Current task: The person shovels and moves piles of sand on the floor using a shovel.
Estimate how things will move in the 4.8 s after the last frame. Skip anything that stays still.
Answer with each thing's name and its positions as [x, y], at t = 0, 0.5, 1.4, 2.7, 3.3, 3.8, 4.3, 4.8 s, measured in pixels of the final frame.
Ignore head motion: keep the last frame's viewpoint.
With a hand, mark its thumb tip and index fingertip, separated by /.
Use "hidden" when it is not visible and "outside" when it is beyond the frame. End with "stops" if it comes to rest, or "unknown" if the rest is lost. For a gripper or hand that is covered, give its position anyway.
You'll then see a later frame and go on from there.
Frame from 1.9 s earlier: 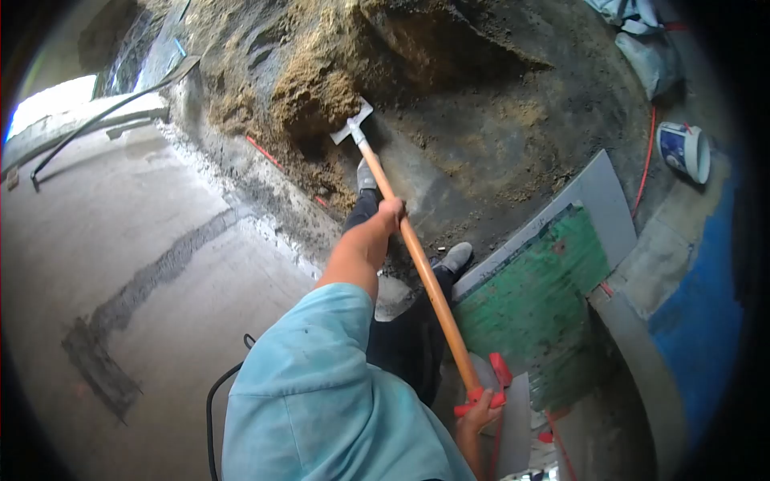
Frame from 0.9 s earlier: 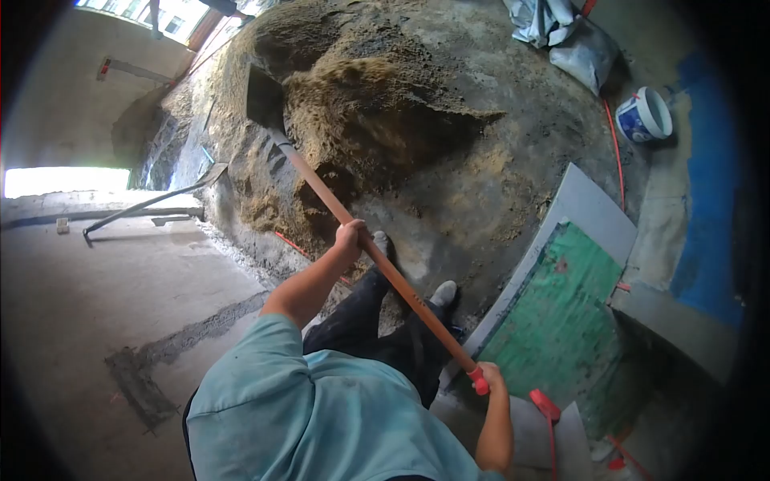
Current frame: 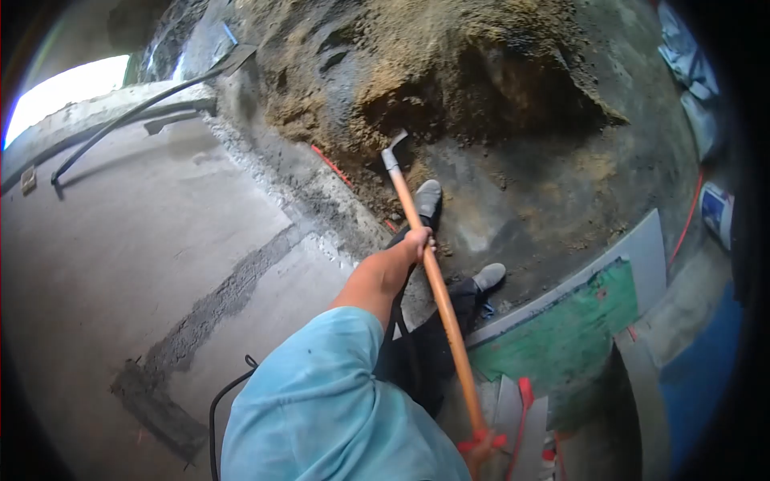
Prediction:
shovel with wooden shaft and red T-grip: [428, 259] [435, 250] [492, 326] [471, 306] [473, 331] [410, 243] [400, 245] [441, 232]
left hand: [431, 232]/[429, 234] [443, 236]/[441, 238] [504, 325]/[503, 327] [476, 293]/[474, 292] [478, 300]/[478, 301] [420, 216]/[419, 218] [408, 239]/[407, 241] [450, 215]/[446, 215]
right hand: [492, 437]/[486, 439] [485, 413]/[479, 413] [540, 447]/[539, 446] [532, 425]/[528, 424] [520, 467]/[521, 462] [481, 420]/[483, 419] [445, 427]/[439, 428] [525, 397]/[520, 395]

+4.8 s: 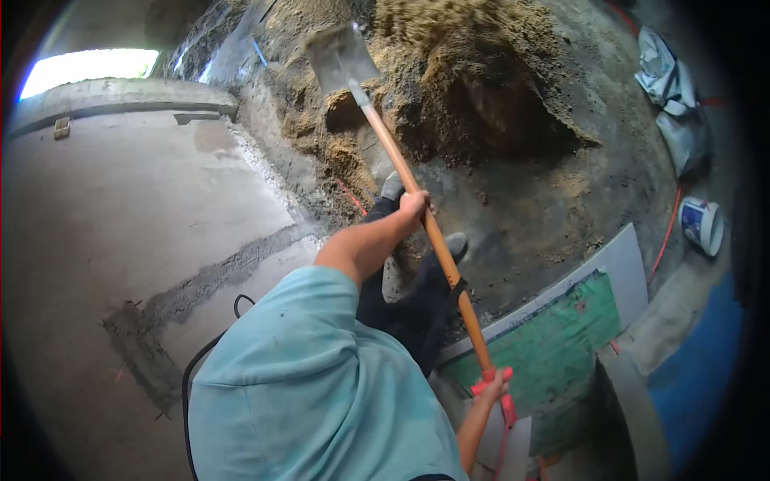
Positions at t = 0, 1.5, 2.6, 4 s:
shovel with wooden shaft and red T-grip: [422, 209] [407, 252] [404, 218] [367, 209]
left hand: [429, 196]/[426, 196] [419, 256]/[418, 258] [409, 209]/[406, 210] [378, 212]/[372, 214]
right hand: [501, 370]/[497, 370] [485, 418]/[488, 418] [459, 377]/[455, 377] [394, 366]/[388, 365]

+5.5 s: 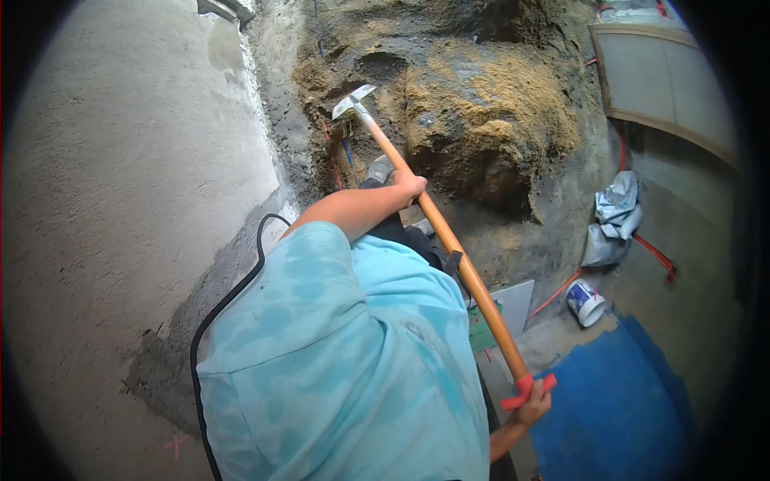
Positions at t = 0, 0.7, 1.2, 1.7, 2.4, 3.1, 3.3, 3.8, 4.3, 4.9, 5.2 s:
shovel with wooden shaft and red T-grip: [436, 219] [450, 222] [456, 265] [444, 258] [404, 224] [424, 211] [450, 209] [493, 174] [426, 157] [468, 183] [452, 230]
left hand: [422, 182]/[411, 182] [425, 182]/[420, 187] [412, 226]/[403, 228] [399, 213]/[390, 214] [364, 190]/[356, 193] [385, 168]/[374, 171] [424, 173]/[406, 175] [505, 166]/[485, 162] [398, 121]/[384, 124] [454, 148]/[439, 149] [443, 206]/[424, 203]
right hand: [542, 381]/[538, 381] [591, 367]/[603, 354] [581, 331]/[587, 321] [566, 334]/[573, 321] [554, 295]/[556, 289] [541, 289]/[543, 276] [563, 301]/[569, 287] [641, 342]/[646, 324] [548, 268]/[561, 256] [572, 353]/[576, 342] [557, 389]/[555, 380]

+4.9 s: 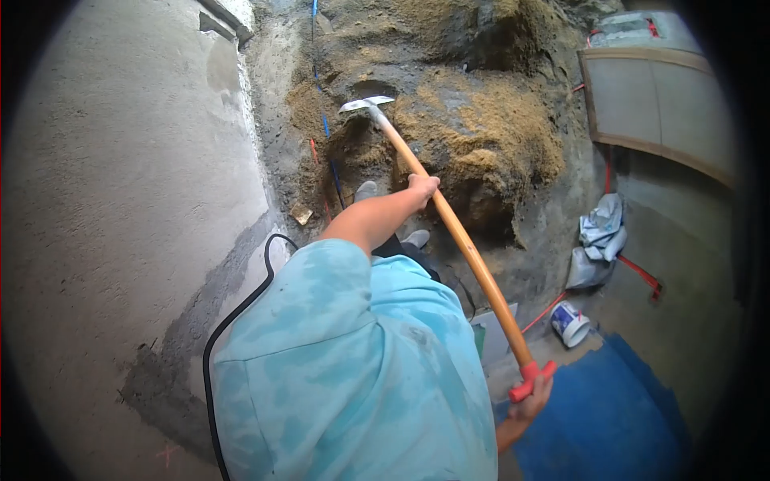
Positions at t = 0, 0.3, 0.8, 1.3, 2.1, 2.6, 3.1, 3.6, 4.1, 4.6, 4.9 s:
shovel with wooden shaft and red T-grip: [448, 216] [432, 260] [438, 261] [446, 310] [404, 356] [394, 360] [454, 338] [493, 336] [508, 351] [468, 349] [438, 346]
left hand: [437, 181]/[423, 181] [425, 237]/[407, 233] [424, 224]/[408, 220] [429, 274]/[414, 270] [394, 314]/[382, 308] [388, 315]/[379, 310] [339, 301]/[337, 297] [313, 290]/[311, 287] [537, 360]/[538, 345] outside unknown
right hand: [545, 375]/[550, 365] [534, 408]/[533, 400] [527, 398]/[529, 388] [530, 398]/[533, 387] [468, 446]/[473, 435] [453, 461]/[464, 450] [519, 415]/[531, 403] [562, 400]/[576, 380] [566, 405]/[582, 383] [524, 448]/[551, 426] [513, 456]/[541, 431]

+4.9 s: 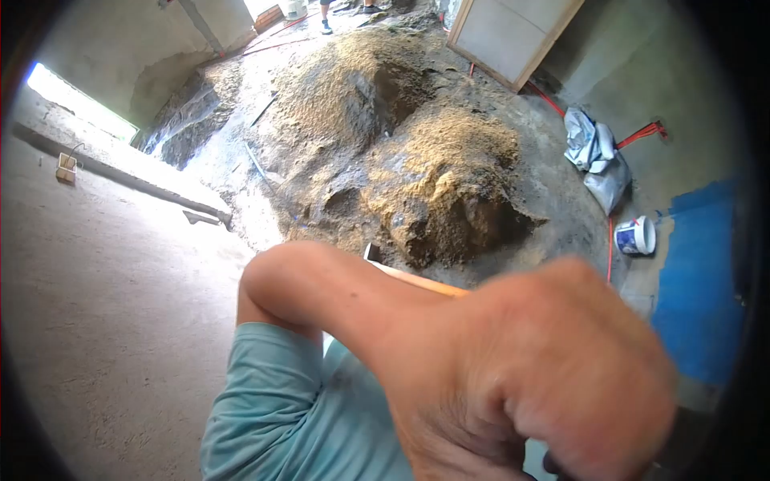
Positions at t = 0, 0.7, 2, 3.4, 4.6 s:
shovel with wooden shaft and red T-grip: [427, 285] [460, 293] [479, 325] [416, 274] [387, 226]
left hand: outside/[559, 439] [393, 269]/[388, 274] [481, 317]/[481, 319] [418, 275]/[417, 278] [394, 222]/[389, 227]
right hand: [596, 327]/[607, 286] [594, 320]/[607, 298] [597, 381]/[603, 384] [521, 333]/[521, 339] [512, 328]/[507, 336]

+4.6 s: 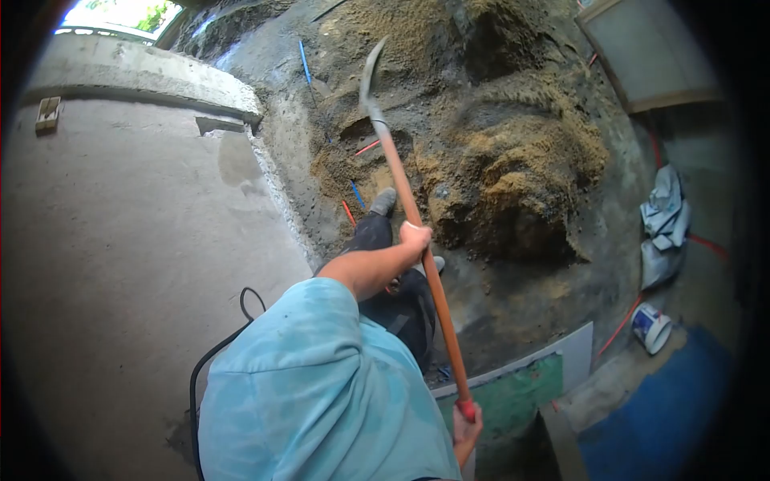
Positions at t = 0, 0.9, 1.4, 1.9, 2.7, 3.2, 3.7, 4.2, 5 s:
shovel with wooden shaft and red T-grip: [417, 231] [361, 94] [433, 149] [458, 142] [407, 163] [497, 271] [375, 143] [425, 198] [406, 125]
left hand: [428, 230]/[420, 231] [360, 86]/[350, 93] [434, 144]/[419, 149] [461, 124]/[441, 130] [387, 140]/[372, 146] [487, 250]/[469, 252] [376, 124]/[358, 126] [417, 168]/[407, 172] [407, 110]/[392, 108]
right hand: [481, 407]/[474, 404] [463, 181]/[474, 193] [590, 357]/[601, 356] unknown

